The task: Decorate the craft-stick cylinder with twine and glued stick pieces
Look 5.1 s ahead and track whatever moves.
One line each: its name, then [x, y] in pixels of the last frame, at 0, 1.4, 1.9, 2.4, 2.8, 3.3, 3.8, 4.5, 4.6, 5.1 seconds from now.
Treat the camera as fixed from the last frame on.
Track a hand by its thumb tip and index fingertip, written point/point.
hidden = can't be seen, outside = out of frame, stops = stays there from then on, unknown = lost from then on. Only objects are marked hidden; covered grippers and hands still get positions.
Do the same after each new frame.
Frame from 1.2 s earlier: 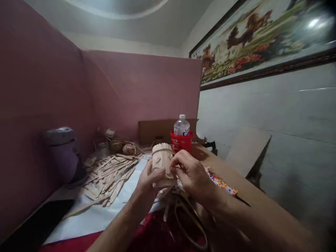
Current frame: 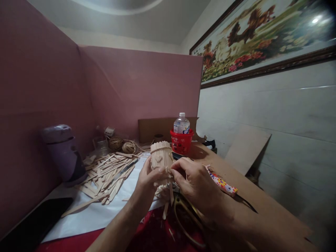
left hand: [166, 167]/[164, 156] [165, 165]/[163, 155] [166, 167]/[165, 154] [172, 169]/[165, 154] [170, 169]/[166, 155] [169, 171]/[169, 157] [164, 171]/[165, 157] [160, 161]/[157, 150] [159, 160]/[153, 151] [158, 163]/[159, 153]
right hand: [173, 170]/[172, 175] [175, 167]/[178, 175] [183, 161]/[180, 163] [175, 170]/[173, 174] [188, 158]/[186, 162] [178, 171]/[176, 173] [208, 141]/[207, 143] [155, 177]/[160, 159] [155, 176]/[164, 155] [164, 164]/[173, 150]

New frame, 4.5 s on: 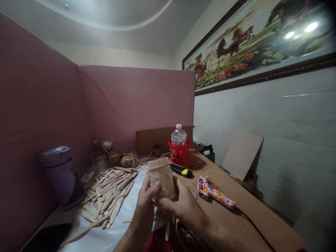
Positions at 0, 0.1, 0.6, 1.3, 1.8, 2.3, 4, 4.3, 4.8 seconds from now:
craft-stick cylinder: [162, 179] [162, 178] [157, 180] [154, 179] [142, 174] [139, 174] [143, 176] stops
left hand: [161, 181]/[157, 167] [160, 179]/[153, 167] [159, 182]/[160, 170] [150, 178]/[157, 174] [135, 171]/[148, 165] [131, 171]/[145, 166] [133, 171]/[151, 168] [134, 170]/[153, 170] [136, 173]/[149, 171]
right hand: [157, 198]/[161, 176] [156, 196]/[164, 172] [165, 183]/[172, 166] [172, 171]/[172, 170] [169, 173]/[174, 184] [208, 150]/[209, 163] [195, 162]/[197, 170] [168, 180]/[168, 191] [162, 182]/[153, 180]

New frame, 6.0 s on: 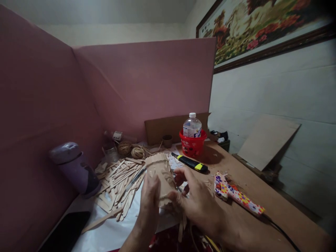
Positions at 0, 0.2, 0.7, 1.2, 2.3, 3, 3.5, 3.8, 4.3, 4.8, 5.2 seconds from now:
craft-stick cylinder: [161, 179] [164, 179] [167, 172] [166, 172] [160, 176] [153, 174] [157, 174] [156, 174] [159, 175] stops
left hand: [159, 174]/[162, 168] [163, 175]/[157, 163] [150, 168]/[161, 162] [166, 177]/[158, 166] [165, 175]/[160, 167] [157, 173]/[155, 168] [158, 173]/[159, 167] [151, 169]/[159, 167] [150, 169]/[161, 164] stops
right hand: [167, 191]/[171, 177] [162, 202]/[167, 174] [175, 182]/[167, 170] [170, 186]/[171, 167] [216, 151]/[214, 163] [193, 182]/[191, 187] [188, 171]/[186, 174] [187, 182]/[185, 181] [187, 181]/[186, 182] [185, 180]/[186, 177] [186, 175]/[187, 169]

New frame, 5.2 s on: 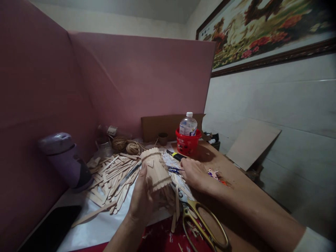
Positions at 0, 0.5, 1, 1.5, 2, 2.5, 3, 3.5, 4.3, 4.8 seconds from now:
craft-stick cylinder: [156, 169] [158, 169] [163, 172] [165, 177] [166, 177] [165, 177] [164, 175] [163, 173] [159, 175] hidden
short piece of twine: hidden [182, 173] [169, 179] [170, 180] [172, 180] [171, 182] [176, 184] [172, 177] [165, 194] [168, 173]
left hand: [149, 163]/[157, 158] [164, 172]/[159, 162] [168, 176]/[164, 163] [160, 164]/[166, 164] [162, 166]/[167, 169] [171, 175]/[168, 171] [163, 173]/[168, 169] [157, 173]/[164, 172] [149, 174]/[163, 160] unknown
right hand: [180, 171]/[181, 166] [181, 158]/[179, 163] [174, 174]/[173, 179] [176, 180]/[174, 186] [179, 182]/[177, 188] [177, 182]/[177, 188] [178, 171]/[177, 178] [179, 176]/[178, 177] [182, 203]/[176, 200] [182, 177]/[179, 175]

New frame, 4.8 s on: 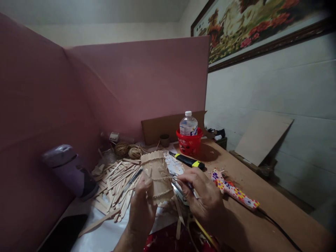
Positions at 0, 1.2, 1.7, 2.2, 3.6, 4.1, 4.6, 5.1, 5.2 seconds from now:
craft-stick cylinder: hidden [159, 179] [145, 173] [146, 175] [159, 181] stops
short piece of twine: [168, 178] [168, 181] [163, 176] [155, 164] [166, 177] [166, 177] [167, 178] stops
right hand: [182, 182]/[177, 180] [178, 190]/[171, 186] [179, 179]/[175, 181] [164, 150]/[168, 150] [173, 172]/[174, 176] [172, 172]/[175, 177] [174, 177]/[175, 182] [176, 181]/[173, 183] [177, 181]/[174, 186]

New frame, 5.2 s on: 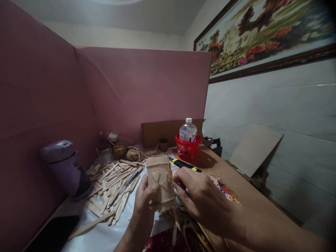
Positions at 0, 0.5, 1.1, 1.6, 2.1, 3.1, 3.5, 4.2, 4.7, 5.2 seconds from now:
craft-stick cylinder: [161, 183] [160, 183] [158, 182] [161, 184] [162, 184] [167, 183] [166, 183] [166, 182] [169, 185] [170, 183]
short piece of twine: [169, 183] [166, 187] [162, 187] [166, 190] hidden hidden [174, 184] [174, 185] [175, 184] [189, 181]
left hand: [159, 181]/[161, 172] [159, 182]/[161, 174] [158, 181]/[160, 173] [162, 183]/[161, 171] [164, 185]/[162, 172] [171, 184]/[168, 171] [167, 180]/[167, 173] [167, 179]/[166, 172] [171, 181]/[167, 172] [168, 177]/[171, 173]
right hand: [178, 184]/[175, 189] [175, 195]/[169, 197] [174, 205]/[160, 193] [174, 193]/[170, 198] [174, 190]/[169, 195] [182, 190]/[176, 193] [183, 177]/[179, 178] [181, 184]/[175, 184] [182, 185]/[179, 187] [192, 179]/[192, 186]

